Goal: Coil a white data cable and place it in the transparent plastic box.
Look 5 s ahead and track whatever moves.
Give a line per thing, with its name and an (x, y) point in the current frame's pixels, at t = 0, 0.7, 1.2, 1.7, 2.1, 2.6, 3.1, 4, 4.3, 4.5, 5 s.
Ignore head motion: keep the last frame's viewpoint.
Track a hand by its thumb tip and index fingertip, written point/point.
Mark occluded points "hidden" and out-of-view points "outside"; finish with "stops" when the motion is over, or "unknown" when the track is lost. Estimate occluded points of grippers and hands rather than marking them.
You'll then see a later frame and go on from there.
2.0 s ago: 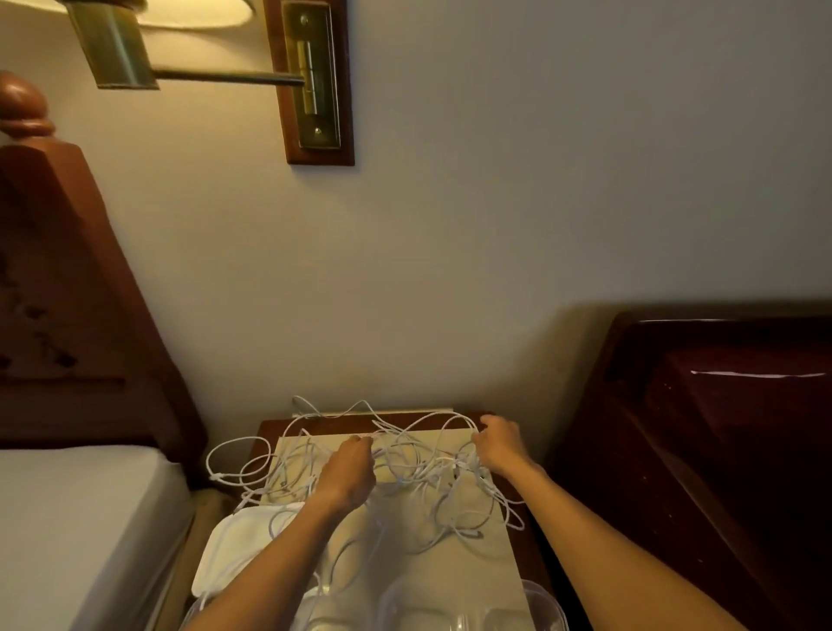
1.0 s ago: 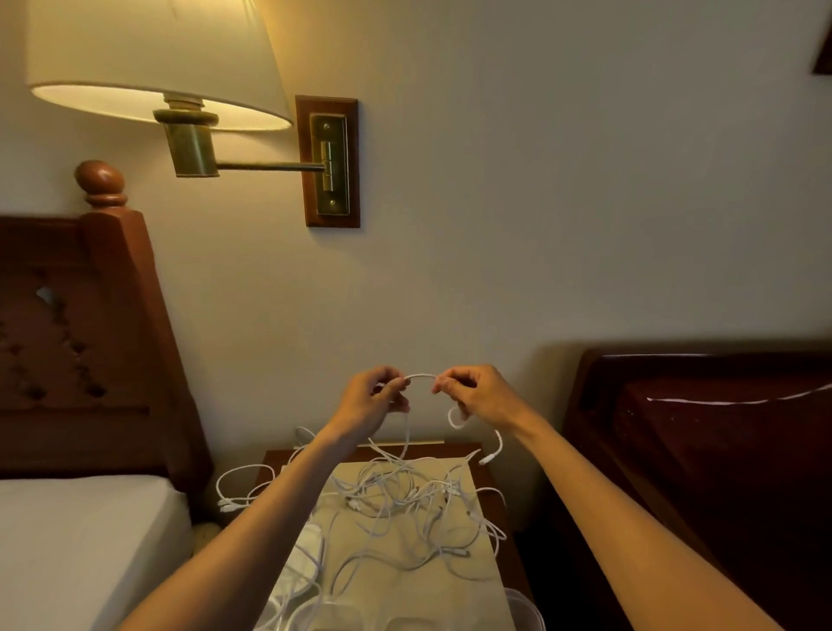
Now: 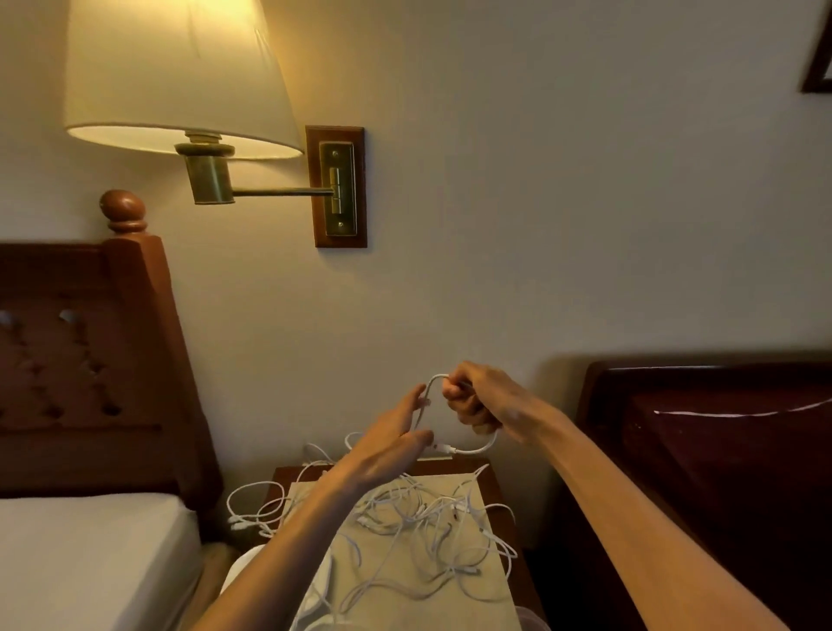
white data cable: (433, 381) (419, 317) (423, 332) (464, 387) (452, 372) (470, 314) (462, 370) (483, 310) (453, 330) (444, 341) (480, 285)
left hand: (435, 429)/(433, 386) (381, 314)/(385, 321) (381, 356)/(372, 377) (471, 431)/(441, 448) (451, 338)/(442, 353) (407, 384)/(399, 421) (464, 350)/(456, 374) (469, 361)/(438, 390) (452, 283)/(439, 313) (434, 275)/(433, 306) (420, 365)/(413, 404)
right hand: (454, 375)/(461, 395) (479, 360)/(476, 379) (485, 324)/(485, 344) (445, 348)/(425, 371) (456, 349)/(436, 380) (507, 297)/(508, 310) (448, 328)/(428, 359) (483, 274)/(468, 298) (458, 291)/(437, 329) (456, 304)/(428, 341) (510, 242)/(498, 258)

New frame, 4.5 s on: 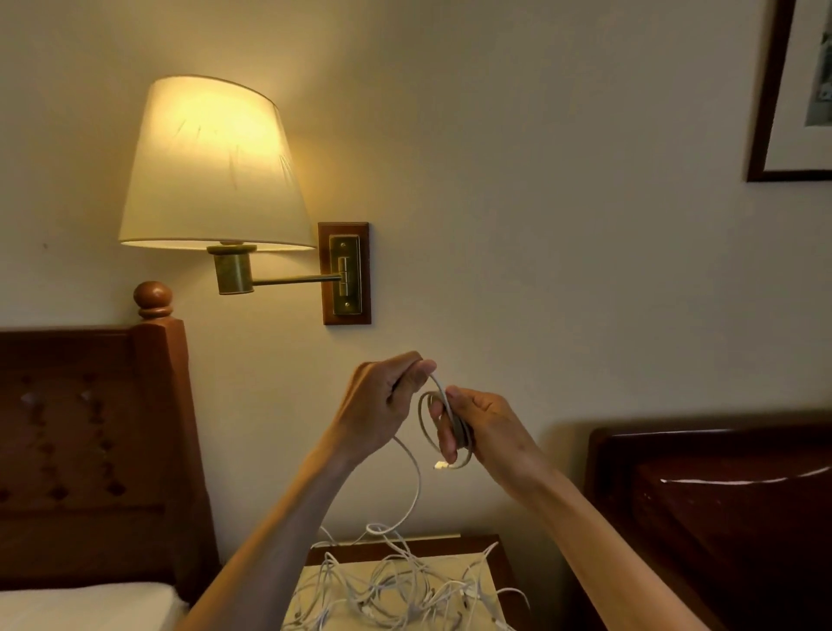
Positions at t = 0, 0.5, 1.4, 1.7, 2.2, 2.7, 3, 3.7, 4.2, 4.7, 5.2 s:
white data cable: (442, 419) (473, 364) (446, 407) (467, 391) (427, 452) (441, 407) (429, 431) (413, 449) (405, 447) (402, 433) (403, 428)
left hand: (431, 359)/(430, 387) (422, 440)/(417, 480) (404, 387)/(400, 425) (440, 480)/(410, 508) (422, 408)/(401, 421) (369, 451)/(360, 477) (451, 472)/(403, 505) (386, 406)/(387, 426) (371, 443)/(378, 438) (391, 419)/(415, 426) (398, 432)/(380, 447)
right hand: (451, 383)/(427, 419) (497, 327)/(486, 342) (469, 362)/(454, 387) (470, 351)/(453, 373) (419, 409)/(408, 451) (462, 370)/(439, 385) (418, 398)/(405, 417) (426, 414)/(419, 447) (425, 414)/(416, 438) (428, 399)/(415, 423) (424, 395)/(407, 420)

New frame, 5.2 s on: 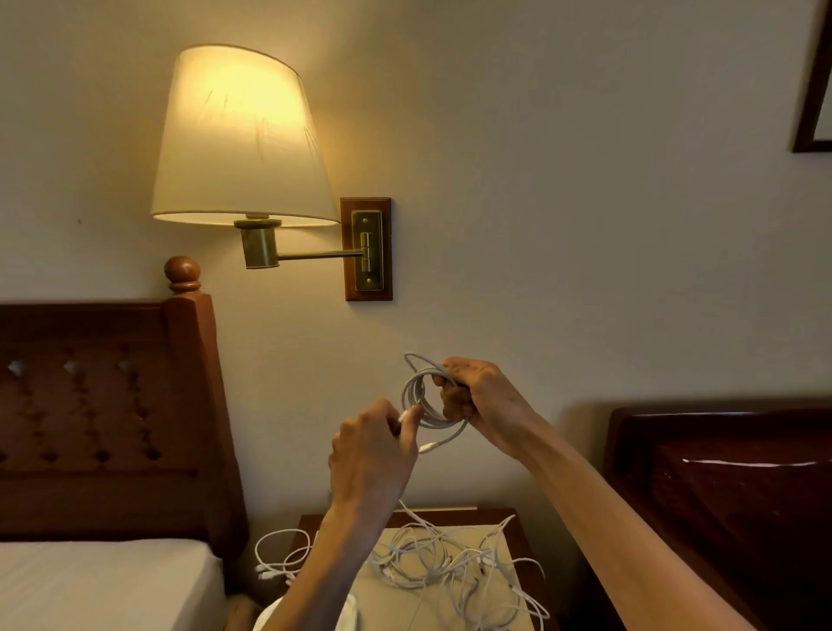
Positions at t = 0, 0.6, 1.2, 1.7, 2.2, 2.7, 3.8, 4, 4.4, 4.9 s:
white data cable: (428, 398) (434, 401) (432, 412) (414, 402) (418, 398) (416, 395) (434, 400) (429, 409) (437, 416) (473, 550)
left hand: (423, 402)/(406, 416) (411, 394)/(407, 390) (423, 371)/(427, 414) (394, 368)/(399, 406) (394, 366)/(406, 408) (384, 361)/(392, 404) (403, 372)/(413, 415) (400, 381)/(413, 422) (410, 388)/(439, 423) (448, 532)/(455, 540)
right hand: (449, 367)/(433, 390) (446, 364)/(442, 391) (437, 365)/(427, 392) (453, 400)/(447, 409) (422, 404)/(436, 399) (432, 430)/(444, 406) (461, 406)/(457, 401) (455, 411)/(441, 407) (446, 413)/(441, 411) (481, 532)/(474, 532)

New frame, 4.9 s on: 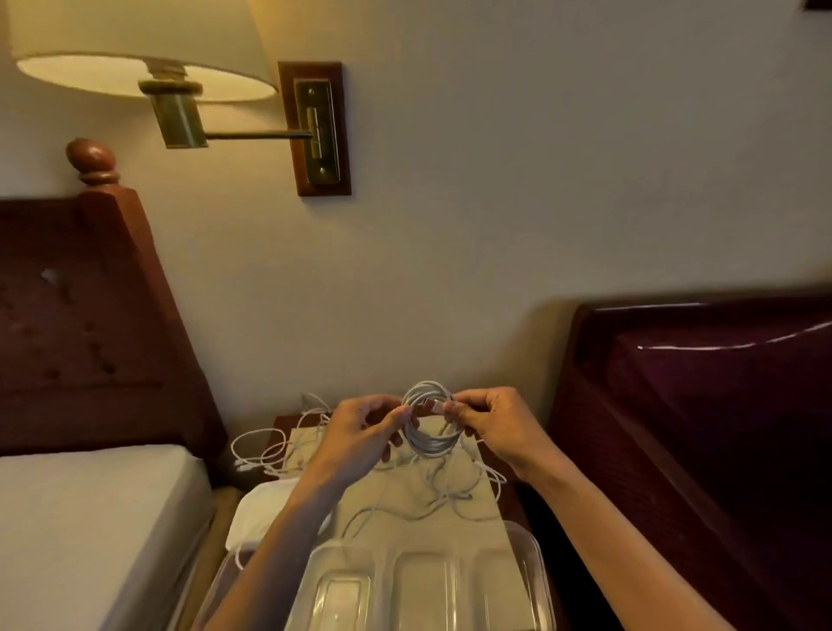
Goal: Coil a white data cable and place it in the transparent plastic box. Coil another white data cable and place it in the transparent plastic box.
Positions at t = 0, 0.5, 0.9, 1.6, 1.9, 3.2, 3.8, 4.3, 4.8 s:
white data cable: (430, 419) (509, 563) (500, 562) (486, 545) (486, 545) (486, 545) hidden hidden hidden
white data cable: hidden hidden hidden hidden hidden (399, 288) (369, 259) (387, 251) (459, 263)
left hand: (408, 407)/(415, 414) (490, 574)/(480, 545) (503, 601)/(493, 570) (495, 578)/(481, 580) (407, 474)/(405, 465) (392, 295)/(407, 286) (322, 244)/(333, 253) (326, 283)/(334, 301) (470, 304)/(422, 337)
right hand: (440, 405)/(434, 405) (507, 533)/(512, 540) (494, 538)/(502, 534) (502, 512)/(495, 511) (450, 459)/(442, 458) (405, 281)/(400, 302) (436, 278)/(439, 306) (475, 226)/(485, 246) (441, 213)/(425, 246)

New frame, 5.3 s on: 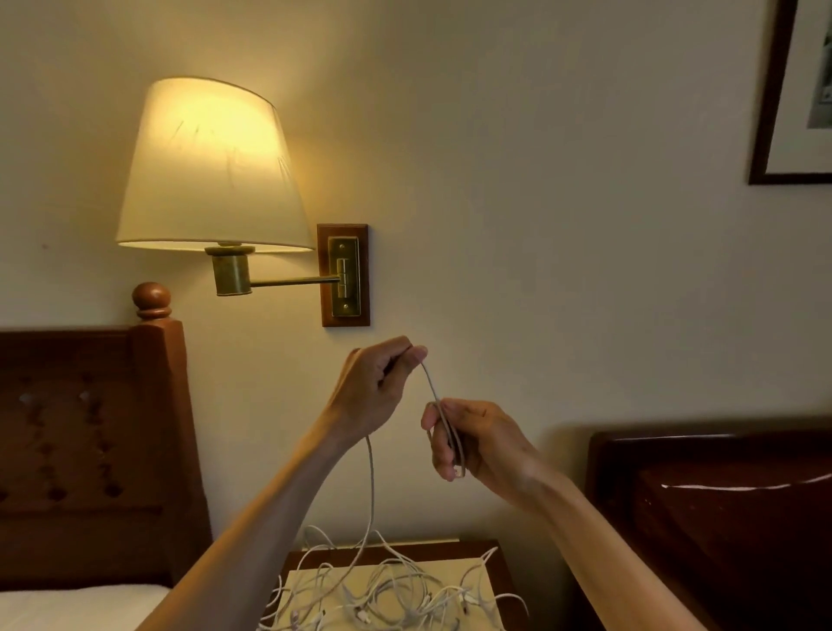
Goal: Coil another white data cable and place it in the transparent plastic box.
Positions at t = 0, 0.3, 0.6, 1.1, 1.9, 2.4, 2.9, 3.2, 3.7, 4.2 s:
white data cable: (442, 416) (466, 355) (487, 371) (430, 416) (454, 415) (420, 445) (444, 407) (438, 442) (413, 443) (399, 449)
left hand: (422, 346)/(409, 376) (407, 391)/(408, 422) (466, 477)/(431, 504) (417, 351)/(404, 383) (420, 523)/(390, 543) (406, 413)/(391, 424) (333, 429)/(334, 455) (452, 504)/(406, 535) (376, 434)/(389, 430) (374, 416)/(386, 404)
right hand: (446, 399)/(425, 429) (492, 336)/(501, 344) (494, 321)/(480, 337) (434, 385)/(413, 420) (448, 371)/(438, 394) (417, 407)/(404, 447) (464, 367)/(463, 388) (428, 398)/(415, 430) (411, 417)/(412, 457) (406, 405)/(406, 434)

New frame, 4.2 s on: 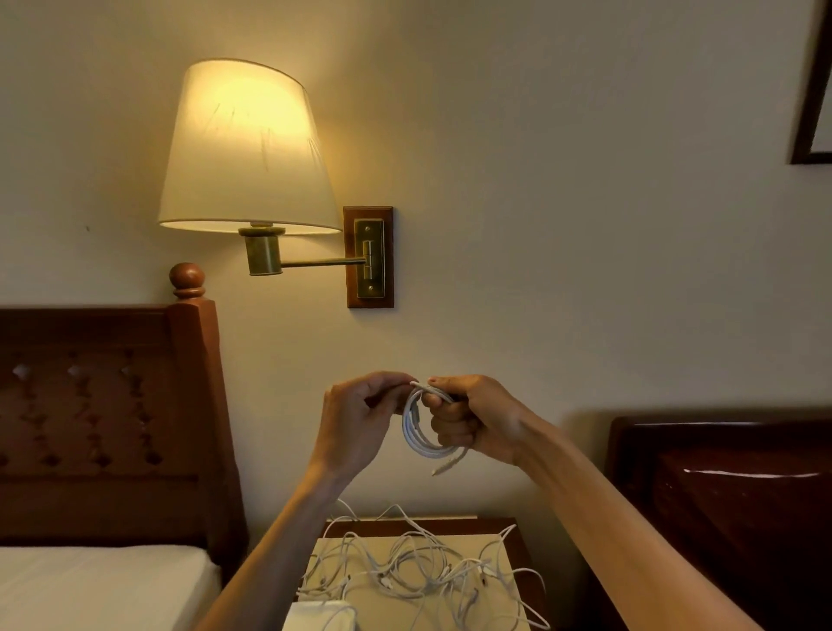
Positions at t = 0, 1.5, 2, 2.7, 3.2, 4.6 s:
white data cable: (428, 422) (433, 408) (428, 411) (410, 396) (413, 397) (416, 401)
left hand: (403, 390)/(415, 379) (413, 403)/(410, 390) (401, 411)/(425, 397) (389, 367)/(410, 391) (392, 368)/(414, 394) (388, 376)/(407, 407)
right hand: (434, 380)/(436, 407) (437, 364)/(430, 399) (431, 365)/(422, 397) (436, 390)/(431, 395) (431, 398)/(427, 389) (429, 419)/(430, 394)

